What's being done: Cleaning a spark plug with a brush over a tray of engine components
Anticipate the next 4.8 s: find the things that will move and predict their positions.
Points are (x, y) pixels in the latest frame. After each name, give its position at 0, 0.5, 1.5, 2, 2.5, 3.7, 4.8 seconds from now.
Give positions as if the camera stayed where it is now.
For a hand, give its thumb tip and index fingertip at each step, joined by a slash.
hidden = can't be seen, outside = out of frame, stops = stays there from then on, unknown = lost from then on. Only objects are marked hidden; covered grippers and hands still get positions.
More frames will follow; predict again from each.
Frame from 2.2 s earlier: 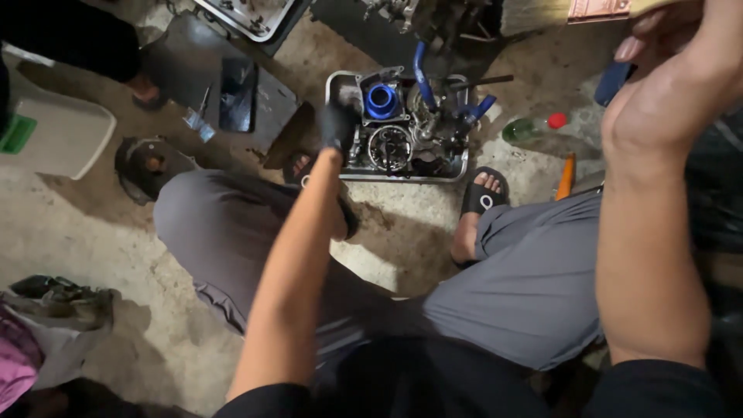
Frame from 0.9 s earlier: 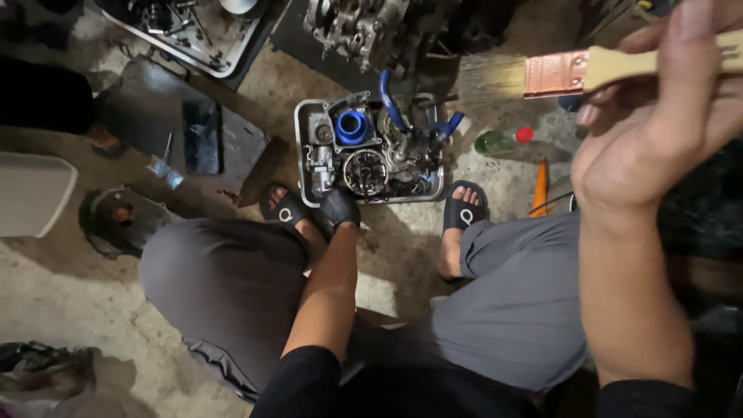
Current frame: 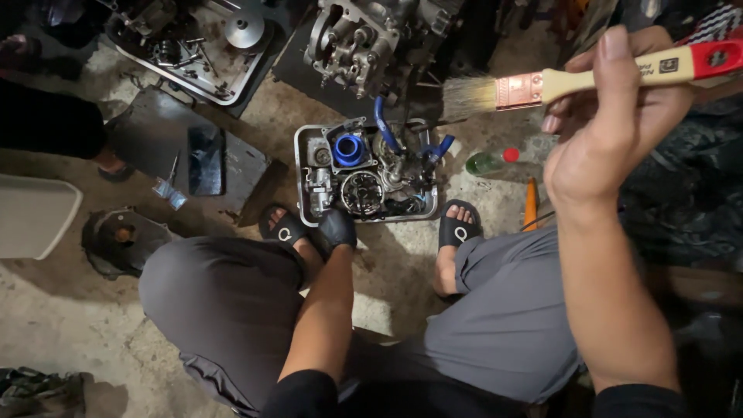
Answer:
paintbrush with red-tipped wooden handle: (592, 80) (588, 82) (543, 130) (580, 113) (560, 122) (562, 171) (566, 146)
left hand: (338, 209)/(342, 218) (328, 204)/(327, 202) (394, 140)/(395, 125) (407, 145)/(397, 132) (404, 146)/(395, 133) (399, 147)/(399, 135) (408, 157)/(399, 136)
right hand: (614, 39)/(594, 75) (604, 41)/(590, 73) (518, 112)/(507, 117) (554, 89)/(560, 93) (534, 99)/(539, 101) (531, 138)/(526, 155) (556, 121)/(549, 141)

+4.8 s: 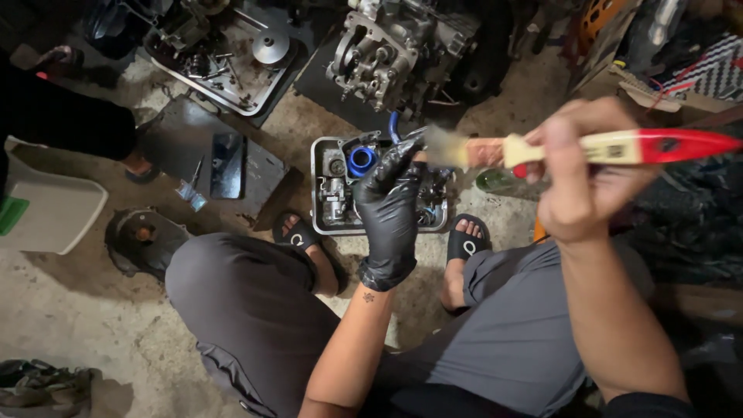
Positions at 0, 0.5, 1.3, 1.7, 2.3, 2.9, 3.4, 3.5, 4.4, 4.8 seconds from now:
paintbrush with red-tipped wooden handle: (569, 149) (566, 147) (584, 141) (590, 157) (578, 169) (587, 128) (569, 133) (570, 133) (569, 128) (562, 131)
small steel bolt: hidden (420, 143) (429, 147) (433, 150) (429, 147) (399, 134) (391, 122) (392, 122) (363, 135) hidden
left hand: (424, 159)/(416, 140) (421, 152)/(413, 124) (423, 160)/(424, 144) (425, 156)/(423, 146) (414, 152)/(417, 137) (398, 141)/(397, 123) (390, 141)/(396, 129) (388, 143)/(394, 133) (343, 195)/(345, 196) (339, 216)/(343, 219)
right hand: (560, 125)/(554, 144) (547, 121)/(535, 142) (591, 112)/(574, 128) (556, 124)/(552, 142) (541, 139)/(534, 170) (581, 83)/(552, 125) (551, 94)/(535, 127) (552, 94)/(536, 127) (552, 88)/(535, 125) (557, 88)/(568, 123)

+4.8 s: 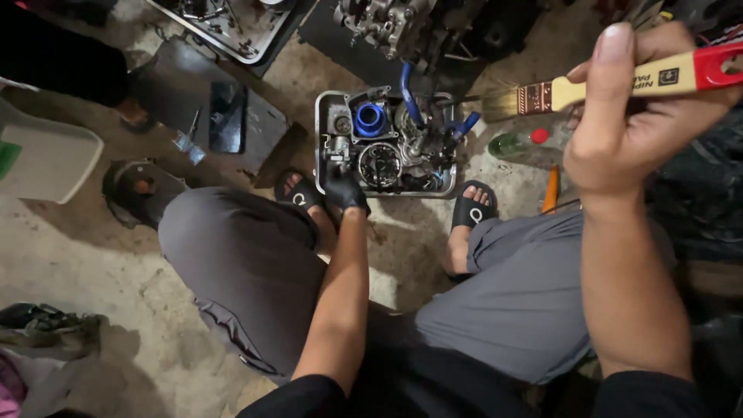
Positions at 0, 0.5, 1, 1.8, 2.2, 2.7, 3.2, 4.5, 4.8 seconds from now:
paintbrush with red-tipped wooden handle: (615, 85) (611, 81) (605, 84) (623, 81) (618, 78) (614, 83) (604, 85) (590, 72) outside
left hand: (343, 178)/(348, 182) (346, 180)/(353, 185) (360, 185)/(363, 192) (370, 178)/(364, 185) (375, 177)/(368, 183) (364, 178)/(358, 183) (366, 168)/(361, 173) (366, 139)/(362, 137) outside
right hand: (620, 28)/(624, 75) (611, 26)/(613, 68) (604, 28)/(594, 76) (602, 28)/(581, 78) (602, 26)/(580, 75) (601, 32)/(576, 80) (592, 36)/(571, 83) (582, 25)/(569, 61) outside

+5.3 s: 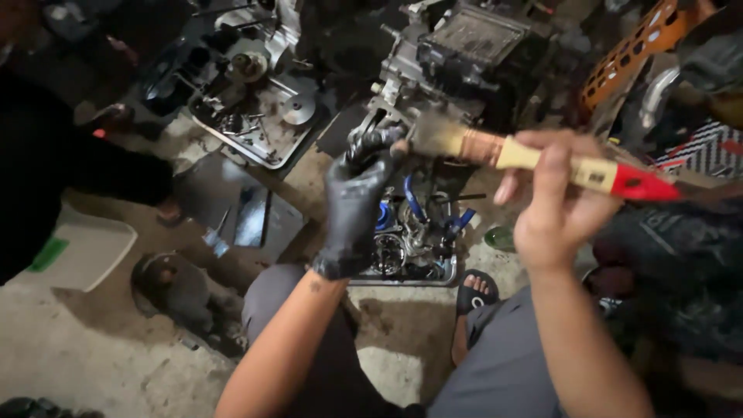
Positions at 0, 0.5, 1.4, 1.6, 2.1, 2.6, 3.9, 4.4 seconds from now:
paintbrush with red-tipped wooden handle: (539, 161) (541, 202) (561, 224) (550, 221) (570, 200) (573, 194) (583, 198) (580, 206)
small steel bolt: (409, 136) (421, 150) (432, 167) (432, 170) (429, 172) (447, 194) (442, 190) (441, 191)
left hand: (404, 148)/(400, 133) (418, 161)/(414, 155) (428, 179)/(423, 177) (429, 181)/(426, 180) (422, 176)/(424, 165) (438, 201)/(429, 176) (436, 203)/(433, 179) (428, 195)/(432, 181)
right hand: (555, 150)/(528, 148) (529, 170)/(534, 192) (556, 199)/(544, 217) (541, 194)/(517, 204) (596, 175)/(574, 193) (602, 185)/(604, 187) (611, 171)/(613, 174) (592, 168)/(588, 180)

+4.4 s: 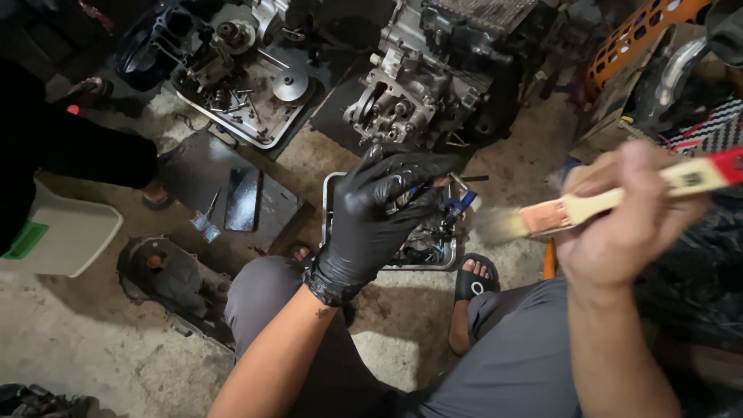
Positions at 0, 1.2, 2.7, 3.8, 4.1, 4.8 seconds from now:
paintbrush with red-tipped wooden handle: (615, 199) (560, 228) (598, 204) (600, 211) (597, 216) (584, 208)
small steel bolt: (457, 181) (438, 160) (449, 171) (439, 173) (440, 168) (434, 174)
left hand: (442, 186)/(448, 170) (437, 171)/(438, 151) (439, 178)/(439, 161) (431, 171)/(436, 160) (437, 174)/(437, 159) (424, 181)/(436, 158)
right hand: (633, 155)/(626, 169) (561, 199)/(539, 200) (652, 189)/(631, 189) (653, 185)/(597, 196) (626, 182)/(619, 199) (628, 167)/(573, 203)

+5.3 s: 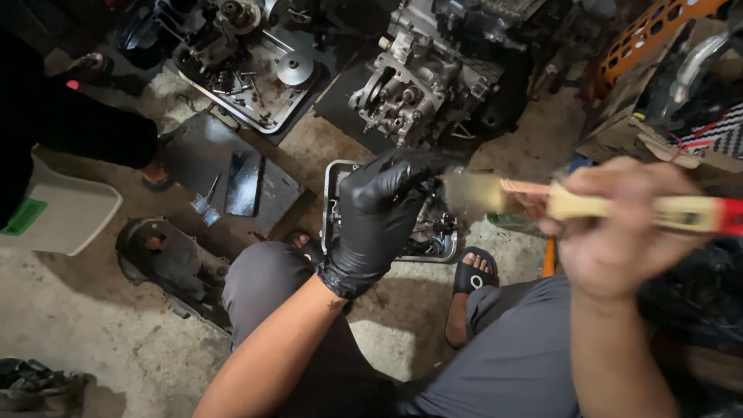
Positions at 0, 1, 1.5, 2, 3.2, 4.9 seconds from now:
paintbrush with red-tipped wooden handle: (598, 206) (596, 242) (594, 236) (612, 213) (617, 216) (568, 263)
left hand: (435, 170)/(439, 170) (433, 167)/(447, 153) (433, 163)/(440, 152) (427, 165)/(437, 161) (445, 171)/(448, 164) (404, 174)/(437, 160)
right hand: (626, 181)/(609, 188) (589, 193)/(566, 227) (604, 226)/(584, 212) (632, 174)/(580, 196) (652, 201)/(628, 208) (536, 221)/(533, 251)

